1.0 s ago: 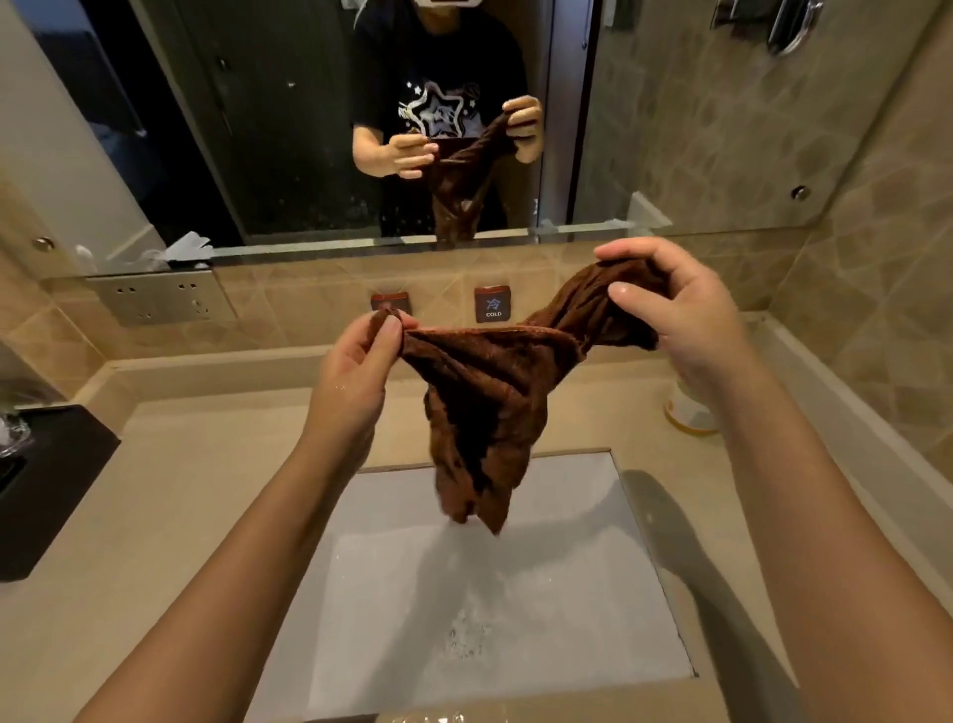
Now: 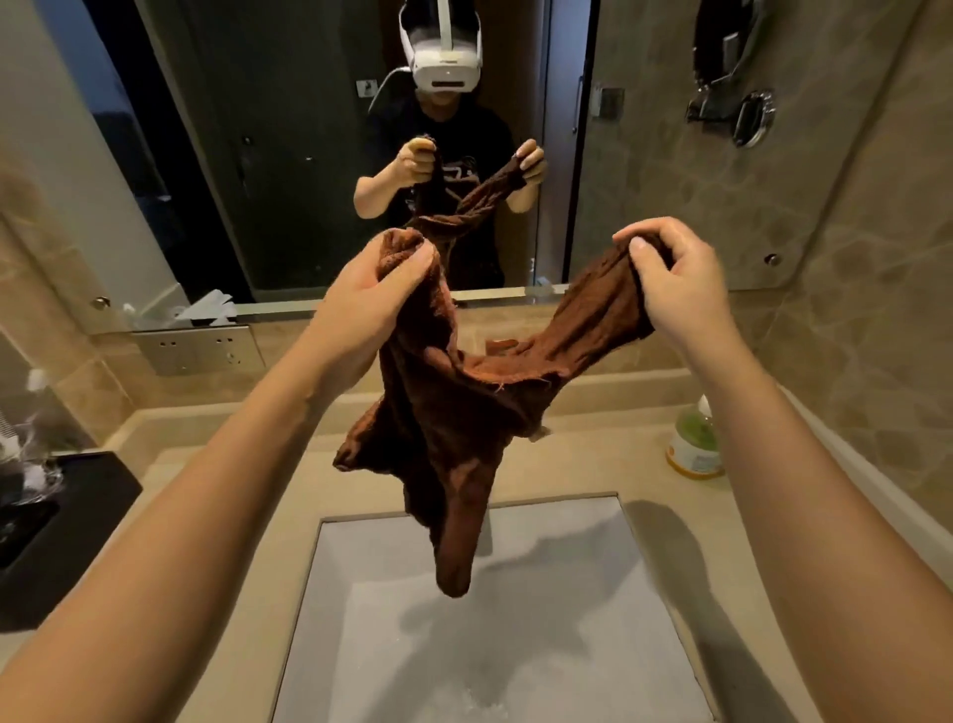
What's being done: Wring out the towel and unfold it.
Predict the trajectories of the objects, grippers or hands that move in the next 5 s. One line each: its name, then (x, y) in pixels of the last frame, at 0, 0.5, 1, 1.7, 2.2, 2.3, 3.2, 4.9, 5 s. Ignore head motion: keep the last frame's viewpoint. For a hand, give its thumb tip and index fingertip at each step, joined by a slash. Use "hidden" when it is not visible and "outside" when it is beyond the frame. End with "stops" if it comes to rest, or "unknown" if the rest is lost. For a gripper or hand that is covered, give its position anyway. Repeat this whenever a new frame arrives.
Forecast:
brown towel: (469, 402) (469, 435) (493, 443) (522, 370) (501, 483) (504, 495) (501, 529) (574, 546) (574, 565)
left hand: (437, 241)/(440, 244) (397, 386)/(405, 380) (528, 231)/(553, 216) (417, 146)/(472, 159) (420, 491)/(446, 444) (441, 535)/(481, 501) (503, 505)/(535, 506) unknown
right hand: (641, 239)/(616, 236) (660, 279)/(647, 280) (510, 294)/(503, 247) (559, 498)/(549, 458) (547, 375)/(536, 361) (527, 367)/(517, 351) (502, 604)/(469, 553) (566, 425)/(581, 467) (541, 455)/(565, 490)

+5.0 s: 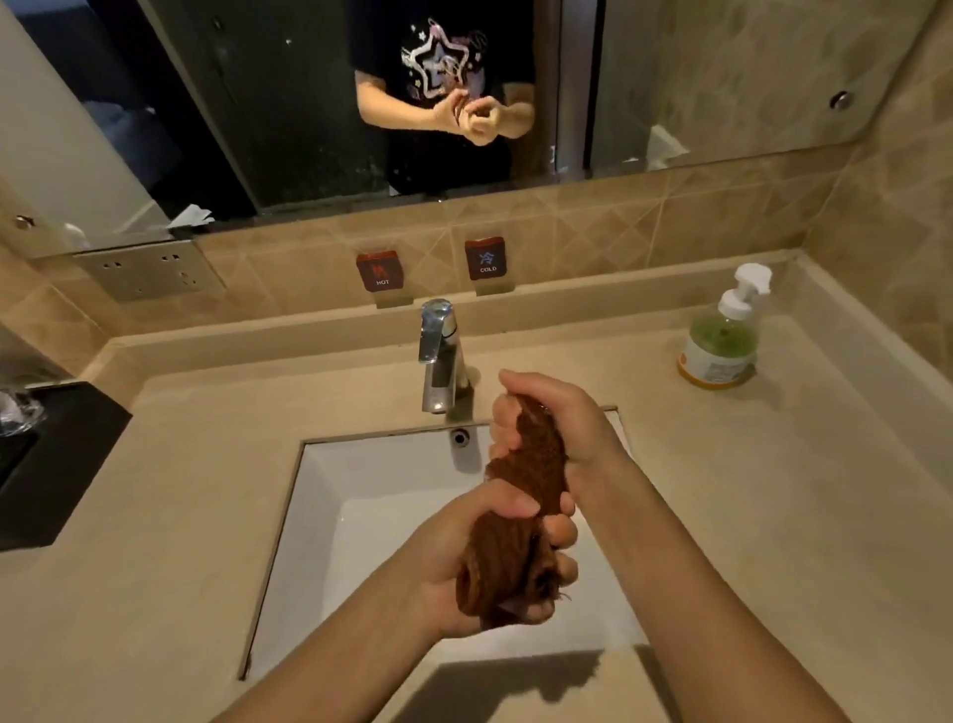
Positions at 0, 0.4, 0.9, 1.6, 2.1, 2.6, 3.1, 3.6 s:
brown towel: (518, 507) (522, 548) (523, 535) (527, 534) (530, 551) (530, 510) (552, 435) (591, 448)
left hand: (550, 534)/(575, 519) (560, 569)/(566, 570) (560, 585)/(564, 561) (560, 599)/(572, 570) (566, 588)/(551, 590) (566, 539)/(549, 542) (583, 463)/(575, 471) (608, 456)/(605, 445)
right hand: (492, 375)/(515, 419) (484, 462)/(497, 486) (493, 449)/(519, 476) (528, 379)/(544, 440) (490, 446)/(496, 494) (501, 395)/(501, 449) (536, 337)/(526, 375) (604, 373)/(599, 403)

